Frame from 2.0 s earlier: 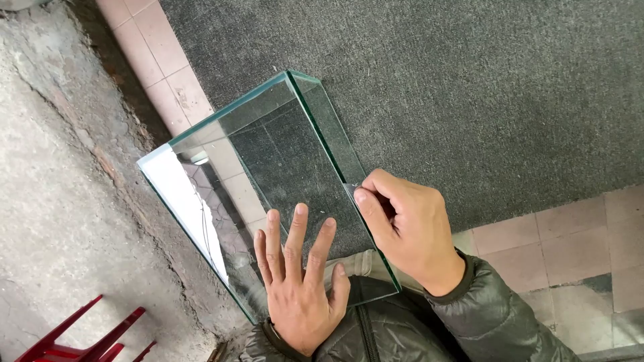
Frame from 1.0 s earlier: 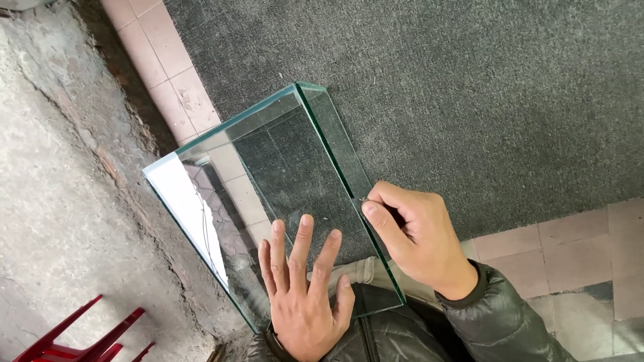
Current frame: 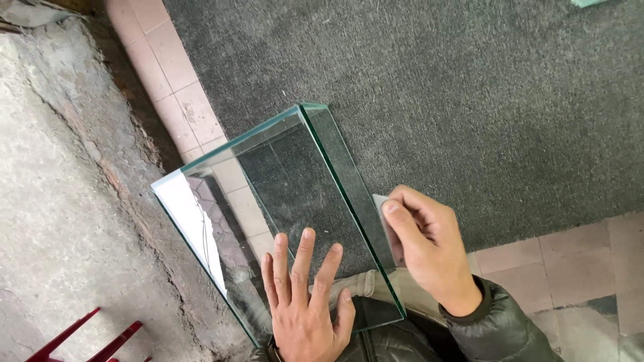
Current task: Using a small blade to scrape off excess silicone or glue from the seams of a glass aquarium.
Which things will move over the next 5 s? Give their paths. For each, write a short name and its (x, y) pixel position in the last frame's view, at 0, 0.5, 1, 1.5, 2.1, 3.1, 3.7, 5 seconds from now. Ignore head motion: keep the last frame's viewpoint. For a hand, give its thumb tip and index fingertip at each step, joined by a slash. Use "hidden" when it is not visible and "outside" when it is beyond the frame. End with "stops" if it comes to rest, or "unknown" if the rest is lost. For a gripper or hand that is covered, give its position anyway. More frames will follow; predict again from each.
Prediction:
rectangular glass aquarium: (284, 226) (291, 234) (291, 234) (291, 234) (291, 234) (302, 230) (377, 188) (459, 238)
small dark scraper blade: (387, 226) (429, 212) (482, 265) outside outside (417, 311) outside (570, 213)
left hand: (345, 286)/(339, 246) (342, 230)/(351, 217) (424, 292)/(415, 303) outside outside (171, 186)/(179, 162) (363, 298)/(370, 290) (538, 270)/(522, 220)
right hand: (385, 203)/(396, 239) (431, 186)/(435, 225) (493, 251)/(487, 277) (486, 336)/(480, 334) (498, 305)/(466, 241) (419, 293)/(411, 321) outside (591, 214)/(586, 225)

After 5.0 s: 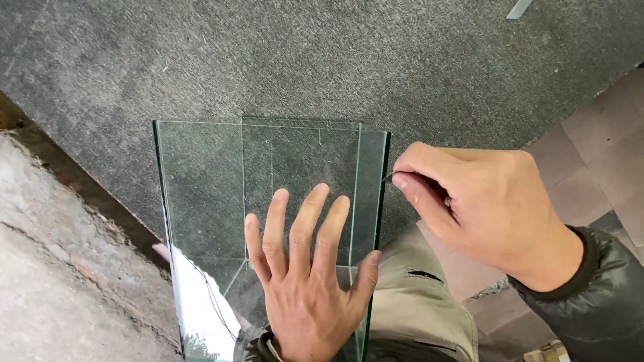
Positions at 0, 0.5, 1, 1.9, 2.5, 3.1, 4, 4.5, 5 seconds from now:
small dark scraper blade: (392, 177) (393, 188) (390, 184) (388, 183) (446, 112) (386, 230) (385, 225) (376, 259) (378, 267)
left hand: (376, 247)/(343, 202) (374, 249)/(343, 203) (371, 248)/(342, 205) (372, 248)/(341, 203) (368, 248)/(342, 204) (348, 242)/(341, 199) (345, 241)/(341, 198) (343, 239)/(342, 197) (341, 234)/(340, 193)
right hand: (410, 171)/(411, 184) (405, 179)/(416, 192) (404, 174)/(412, 191) (399, 170)/(413, 191) (425, 112)/(435, 139) (391, 229)/(400, 239) (392, 219)/(404, 234) (388, 247)/(401, 266) (387, 263)/(395, 270)

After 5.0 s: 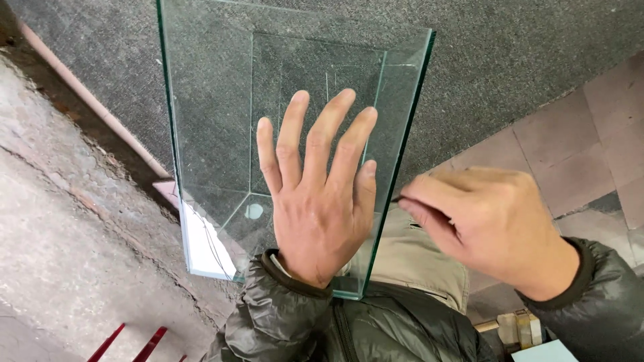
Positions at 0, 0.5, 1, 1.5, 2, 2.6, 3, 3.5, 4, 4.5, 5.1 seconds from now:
rectangular glass aquarium: (290, 156) (286, 186) (290, 176) (300, 170) (304, 137) (289, 128) (284, 151) (208, 141) (198, 196) (255, 187) (223, 180)
small dark scraper blade: (397, 200) (386, 244) (426, 244) (446, 217) (470, 175) (464, 118) (468, 147) (516, 192) (343, 195) (298, 71) (289, 56)
left hand: (369, 156)/(372, 112) (372, 181)/(376, 128) (377, 230)/(370, 176) (394, 170)/(352, 99) outside outside/(320, 3) (374, 24)/(331, 48) outside/(112, 40) (90, 157)/(101, 168) (182, 247)/(218, 229) (161, 178)/(192, 136)
right hand: (407, 197)/(414, 204) (394, 243)/(398, 249) (413, 241)/(416, 248) (436, 216)/(436, 222) (460, 178)/(459, 178) (461, 126)/(456, 124) (440, 155)/(454, 160) (483, 189)/(487, 207) (305, 208)/(321, 150) (258, 114)/(281, 52) (253, 55)/(265, 45)

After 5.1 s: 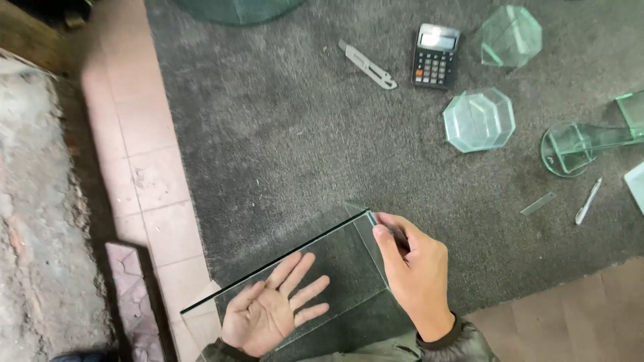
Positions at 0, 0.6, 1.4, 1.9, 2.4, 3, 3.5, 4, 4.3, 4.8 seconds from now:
rectangular glass aquarium: (307, 297) (312, 292) (321, 310) (360, 304) (413, 266) stops
small dark scraper blade: (397, 236) (403, 235) (408, 223) (393, 192) (366, 262) (336, 340) (332, 338) (330, 335) (331, 335) (326, 340)
left hand: (263, 281)/(299, 255) (273, 283)/(293, 265) (212, 298)/(269, 276) (274, 357)/(303, 358) outside (288, 263)/(260, 229) stops
right hand: (380, 230)/(376, 220) (388, 230)/(388, 224) (394, 219)/(395, 216) (377, 186)/(382, 192) outside (345, 321)/(340, 312) (338, 318)/(335, 311) (334, 318)/(331, 312) (334, 315)/(331, 309) (331, 318)/(329, 315)

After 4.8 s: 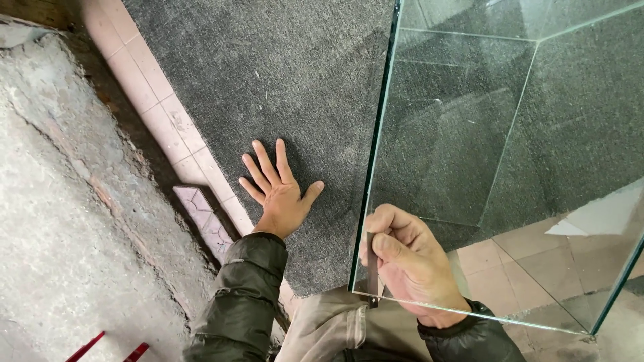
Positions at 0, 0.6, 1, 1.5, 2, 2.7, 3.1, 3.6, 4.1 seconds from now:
small dark scraper blade: (372, 267) (368, 269) (375, 264) (382, 250) (375, 249) (370, 250) (374, 241) (376, 234) (375, 234)
right hand: (376, 240)/(373, 235) (375, 239)/(371, 233) (379, 237)/(373, 233) (383, 220)/(375, 214) (379, 223)/(374, 217) (378, 213)/(375, 217) (380, 208)/(375, 211) (383, 201)/(381, 204) (377, 201)/(374, 199)

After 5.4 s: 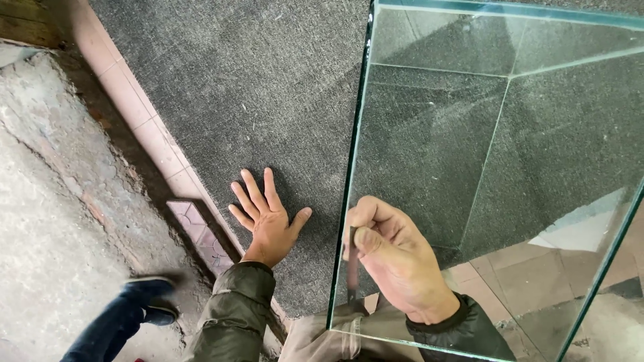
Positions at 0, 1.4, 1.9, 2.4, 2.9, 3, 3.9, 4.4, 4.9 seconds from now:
small dark scraper blade: (352, 265) (348, 262) (346, 284) (342, 290) (341, 314) (341, 314) (345, 270) (347, 267) (346, 273)
right hand: (356, 234)/(352, 233) (353, 237)/(364, 247) (349, 263)/(353, 274) (346, 265)/(356, 274) (350, 284)/(359, 292) (349, 286)/(356, 293) (362, 217)/(368, 229) (360, 221)/(365, 226) (356, 234)/(360, 240)

